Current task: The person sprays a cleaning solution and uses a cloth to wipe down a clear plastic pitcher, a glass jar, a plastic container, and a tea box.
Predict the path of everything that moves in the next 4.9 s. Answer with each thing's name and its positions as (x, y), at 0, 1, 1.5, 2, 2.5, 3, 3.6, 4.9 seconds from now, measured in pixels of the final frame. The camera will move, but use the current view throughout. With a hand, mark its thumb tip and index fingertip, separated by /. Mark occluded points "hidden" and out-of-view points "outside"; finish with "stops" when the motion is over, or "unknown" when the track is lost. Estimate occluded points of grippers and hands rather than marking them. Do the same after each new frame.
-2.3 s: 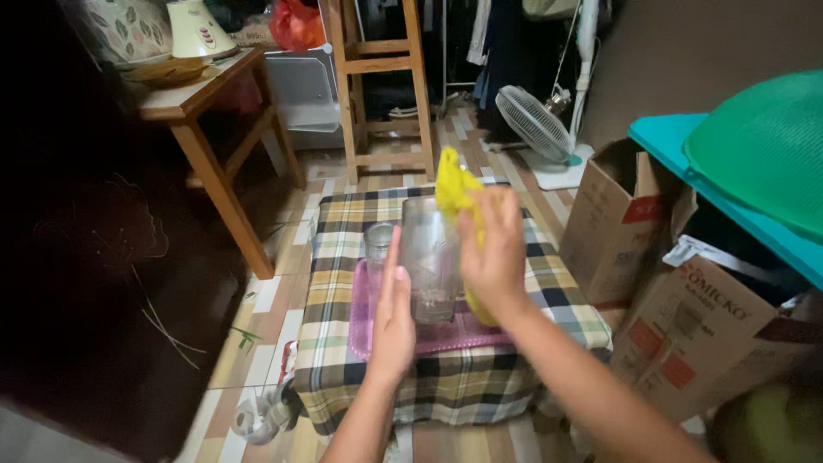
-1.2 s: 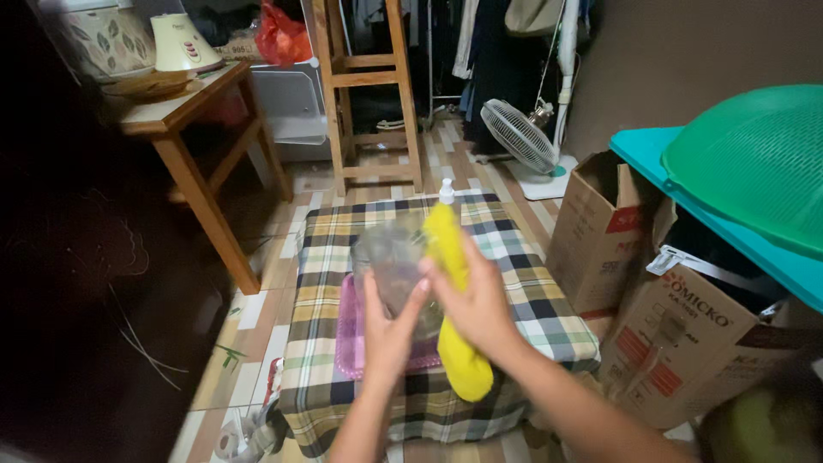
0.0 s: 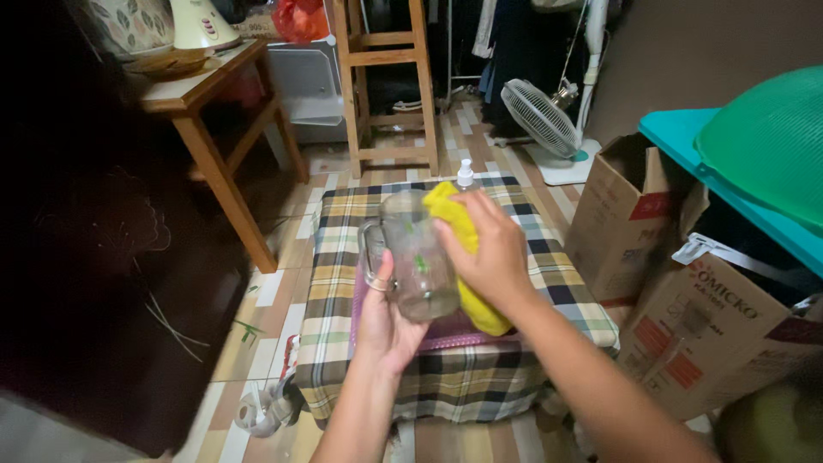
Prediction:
clear glass mug: (419, 257) (412, 257) (422, 280) (408, 273) (427, 263) (422, 282) (423, 271) (445, 264)
yellow cloth: (463, 257) (403, 292) (447, 258) (468, 273) (427, 265) (431, 261) (474, 265) (516, 302)
left hand: (384, 258)/(420, 254) (373, 263)/(413, 259) (373, 261)/(442, 274) (381, 284)/(439, 280) (402, 277)/(401, 249) (451, 310)/(395, 229) (444, 307)/(400, 222) (459, 255)/(455, 242)
right hand: (434, 233)/(444, 207) (411, 303)/(416, 275) (435, 293)/(444, 263) (460, 243)/(463, 229) (446, 261)/(455, 234) (430, 291)/(433, 263) (456, 248)/(455, 239) (483, 245)/(488, 240)

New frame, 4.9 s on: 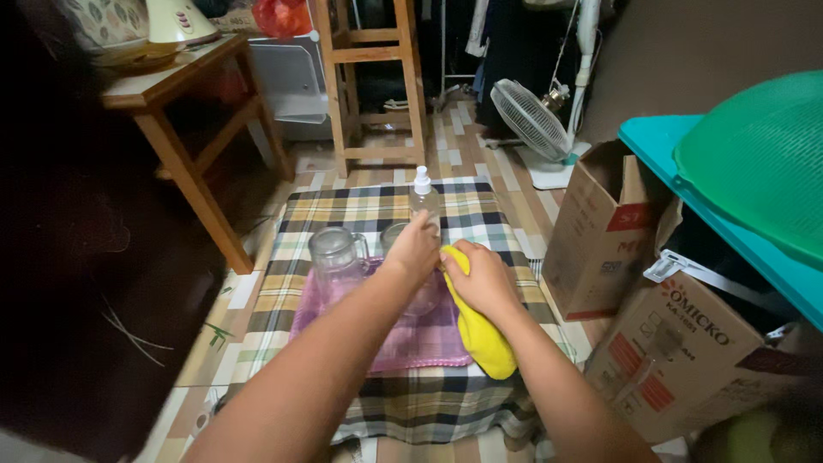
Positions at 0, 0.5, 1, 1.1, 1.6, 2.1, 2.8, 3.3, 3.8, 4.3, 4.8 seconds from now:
clear glass mug: (411, 273) (424, 276) (401, 272) (396, 269) (399, 257) stops
yellow cloth: (478, 319) (490, 333) (463, 333) (459, 332) (471, 335) (509, 269) hidden hidden hidden (513, 264) (513, 264)
clear spray bottle: (423, 202) (423, 202) (423, 202) (423, 202) (423, 202) (423, 202) (423, 202) (423, 202) (423, 202) (423, 202) (458, 209)
translucent plastic container with spoon: (216, 421) (216, 421) (216, 421) (216, 421) (216, 421) (216, 421) (216, 421) (251, 409) (168, 366) (116, 308) (197, 252)
left hand: (426, 264)/(424, 249) (393, 264)/(459, 281) (400, 256)/(433, 244) (385, 256)/(421, 244) (354, 280)/(356, 225) (345, 267)/(313, 186) (175, 347)/(156, 329) (190, 423)/(184, 416) (167, 374)/(146, 360) (160, 335)/(141, 299) (207, 278)/(204, 242)
right hand: (444, 256)/(453, 250) (440, 301)/(451, 280) (417, 306)/(432, 284) (414, 306)/(426, 282) (404, 319)/(407, 304) (478, 220)/(489, 205) (143, 340)/(135, 318) (264, 428)/(263, 415) (178, 379)/(183, 374) (193, 305)/(173, 280) (437, 218)/(465, 190)

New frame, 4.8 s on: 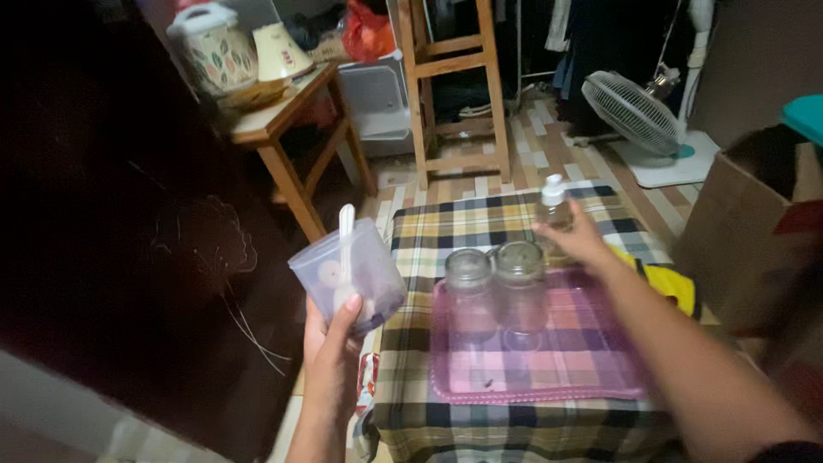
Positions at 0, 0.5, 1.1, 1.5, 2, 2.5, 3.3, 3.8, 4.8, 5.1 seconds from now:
clear spray bottle: (554, 219) (682, 213) (583, 353) (575, 371) (578, 395) (595, 397) (614, 449) (638, 455) (688, 281) (561, 202)
translucent plastic container with spoon: (350, 277) (444, 299) (497, 311) (495, 309) (493, 307) (498, 300) (485, 295) (496, 292) (479, 283) (448, 285)
left hand: (352, 299)/(336, 265) (414, 311)/(434, 290) (491, 321)/(484, 295) (488, 320)/(487, 296) (486, 317)/(486, 294) (486, 311)/(486, 289) (436, 305)/(490, 280) (446, 297)/(505, 276) (425, 293)/(481, 266) (398, 299)/(459, 275)
right hand: (535, 230)/(560, 198) (632, 190)/(700, 135) (566, 376)/(517, 318) (549, 359)/(506, 307) (552, 378)/(518, 320) (562, 367)/(527, 313) (563, 368)/(534, 309) (561, 342)/(544, 283) (590, 190)/(650, 122) (525, 185)/(559, 148)

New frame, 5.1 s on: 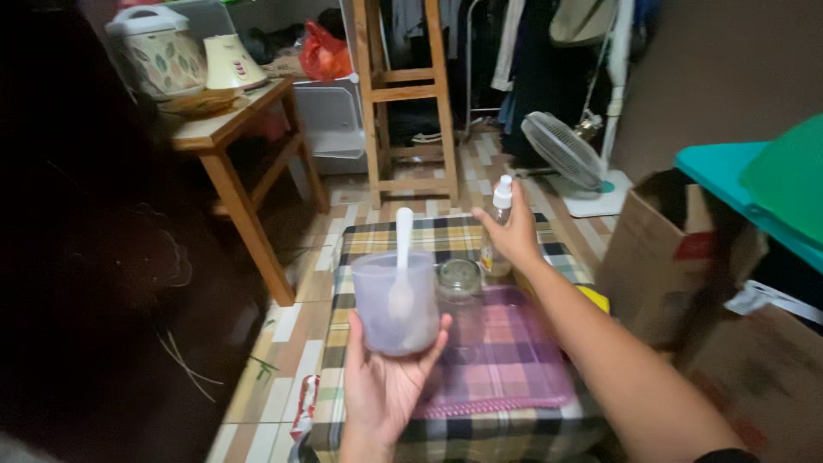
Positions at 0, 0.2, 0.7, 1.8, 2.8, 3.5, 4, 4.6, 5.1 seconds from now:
yellow cloth: (592, 301) (592, 301) (556, 306) hidden outside outside outside outside outside
clear spray bottle: (498, 231) (482, 232) (495, 248) stops
translucent plastic container with spoon: (396, 302) (403, 306) (424, 320) (426, 316) (429, 312) (430, 298) (420, 300) (431, 304) (435, 306)
left hand: (347, 315)/(407, 293) (348, 318)/(409, 299) (378, 331)/(424, 305) (448, 347)/(392, 295) (418, 331)/(383, 297) (392, 317)/(390, 286) (394, 328)/(423, 293) (427, 323)/(418, 288) (414, 319)/(408, 288)
right hand: (474, 211)/(505, 180) (468, 229)/(496, 199) (514, 311)/(526, 272) (478, 328)/(498, 286) (479, 307)/(498, 286) (479, 326)/(484, 298) (478, 332)/(485, 303) (482, 362)/(478, 333) (468, 396)/(454, 365)

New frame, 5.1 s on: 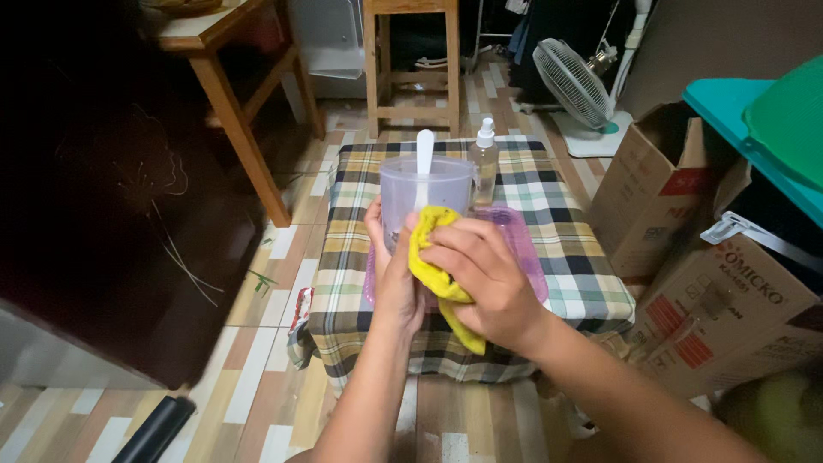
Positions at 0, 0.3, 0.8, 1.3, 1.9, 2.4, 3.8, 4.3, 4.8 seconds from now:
yellow cloth: (444, 270) (478, 254) (458, 272) (519, 259) (491, 255) (513, 248) (510, 268) (525, 259) (547, 257)
translucent plastic container with spoon: (424, 206) (432, 211) (418, 223) (469, 244) (448, 213) (462, 195) (454, 219) (467, 231) (523, 215)
left hand: (404, 213)/(399, 191) (412, 225)/(425, 200) (373, 223)/(434, 207) (483, 297)/(444, 197) (489, 248)/(424, 173) (488, 237)/(436, 156) (471, 263)/(428, 188) (488, 264)/(440, 179) (542, 247)/(500, 174)
right hand: (450, 282)/(439, 248) (476, 238)/(483, 205) (463, 261)/(467, 225) (523, 217)/(519, 190) (506, 238)/(495, 206) (530, 219)/(513, 182) (513, 235)/(493, 201) (522, 192)/(519, 168) (570, 195)/(568, 170)

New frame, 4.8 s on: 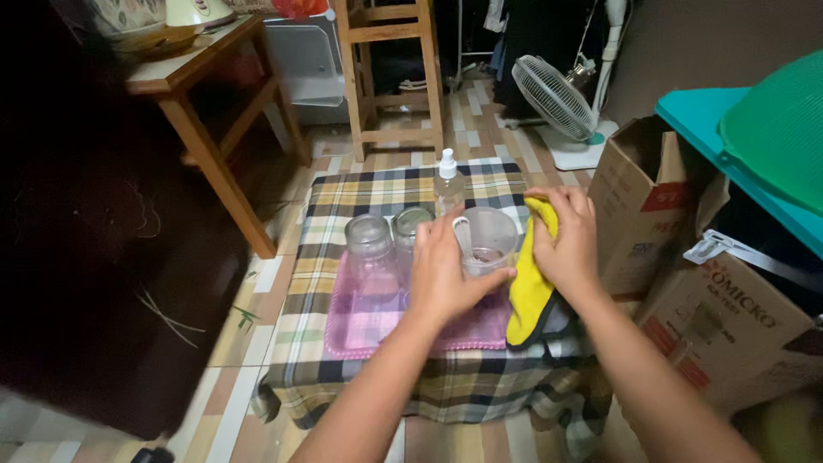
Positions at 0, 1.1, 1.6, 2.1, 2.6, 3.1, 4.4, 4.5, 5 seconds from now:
yellow cloth: (534, 277) (528, 292) (538, 201) (328, 298) (317, 287) stops
red and white tea box: (287, 338) (287, 338) (287, 338) (287, 338) (287, 338) (289, 338) (164, 324) (177, 304) (279, 243)
black thermos flask: (152, 457) (152, 457) (152, 457) (152, 457) (152, 457) outside (149, 392) (149, 392) hidden
left hand: (508, 277)/(461, 202) (489, 249)/(457, 206) (376, 215)/(344, 145) (211, 282)/(204, 263) (196, 381)/(183, 376) outside/(147, 445) (80, 326)/(144, 278) (92, 325)/(135, 261) (220, 251)/(222, 217)
right hand: (538, 219)/(532, 195) (495, 241)/(493, 224) (545, 148)/(548, 132) (268, 267)/(263, 240) (238, 359)/(252, 337) (282, 376)/(299, 352) (206, 335)/(224, 323) (221, 303)/(236, 284) (464, 173)/(507, 140)

